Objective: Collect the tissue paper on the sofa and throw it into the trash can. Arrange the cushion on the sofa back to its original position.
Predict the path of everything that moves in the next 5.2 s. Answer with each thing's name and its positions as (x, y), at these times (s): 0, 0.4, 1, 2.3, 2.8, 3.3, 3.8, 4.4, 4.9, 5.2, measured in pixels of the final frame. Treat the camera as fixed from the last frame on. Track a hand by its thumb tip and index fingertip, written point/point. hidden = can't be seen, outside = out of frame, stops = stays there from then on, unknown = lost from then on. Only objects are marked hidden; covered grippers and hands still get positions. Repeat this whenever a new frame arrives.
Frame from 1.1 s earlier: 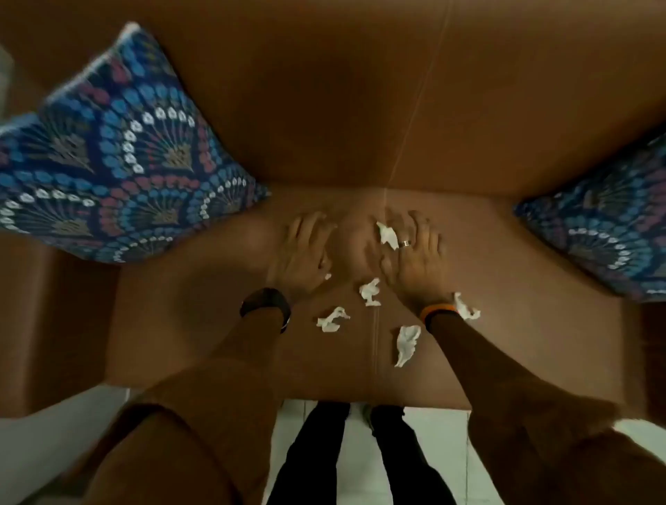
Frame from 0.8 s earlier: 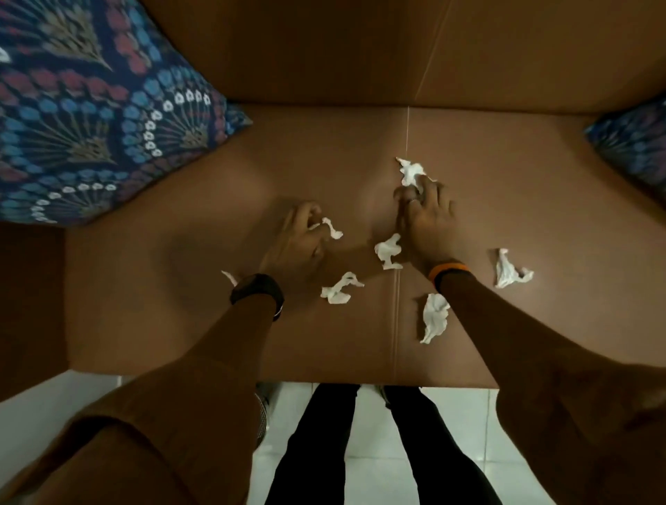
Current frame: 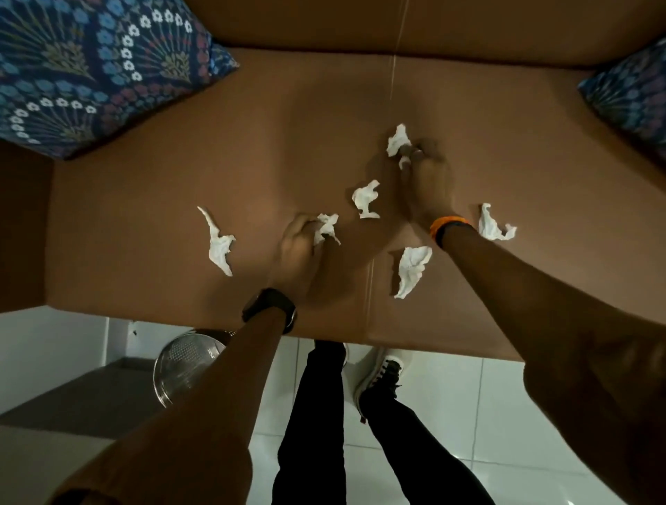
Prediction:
crumpled white tissue: (399, 142) (390, 206) (411, 263) hidden hidden hidden hidden hidden hidden hidden
crumpled white tissue: (365, 199) (371, 217) hidden hidden hidden hidden hidden hidden hidden hidden
crumpled white tissue: (327, 227) (361, 245) (401, 280) hidden hidden hidden hidden hidden hidden hidden
crumpled white tissue: (412, 269) (412, 269) (422, 279) hidden hidden hidden hidden hidden hidden hidden
long twisted white tissue: (218, 245) (218, 245) (218, 245) (218, 245) (299, 228) (364, 254) (212, 364) hidden hidden hidden
crumpled white tissue: (493, 226) (493, 226) (493, 226) hidden (490, 221) (400, 251) (217, 370) hidden hidden hidden
blue floral patterned cushion: (94, 68) (94, 68) (94, 68) (94, 68) (94, 68) (94, 68) (94, 68) (94, 68) outside outside
left hand: (318, 239)/(322, 225) (351, 251)/(356, 235) (391, 281)/(394, 259) (188, 337)/(175, 312) (291, 236)/(296, 231) (359, 267)/(366, 262) (201, 371)/(203, 362) (118, 299)/(63, 278) (4, 62)/outside (88, 50)/outside
right hand: (414, 159)/(410, 153) (395, 219)/(393, 219) (411, 276)/(412, 269) (221, 337)/(214, 330) (459, 246)/(463, 235) (414, 273)/(405, 262) (216, 366)/(210, 360) (107, 282)/(112, 240) (73, 35)/outside (182, 72)/(238, 17)

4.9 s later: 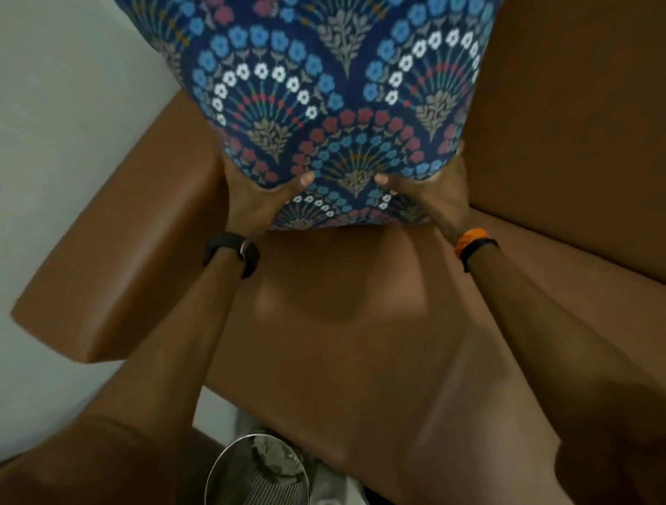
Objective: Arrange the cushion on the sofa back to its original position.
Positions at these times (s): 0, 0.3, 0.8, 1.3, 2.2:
blue floral patterned cushion: (338, 104) (441, 137) (423, 141) stops
left hand: (312, 177)/(250, 129) (378, 187)/(331, 118) (401, 257)/(341, 210) (654, 458)/(665, 397) outside
right hand: (377, 176)/(429, 131) (448, 229)/(506, 197) (466, 281)/(529, 259) outside outside

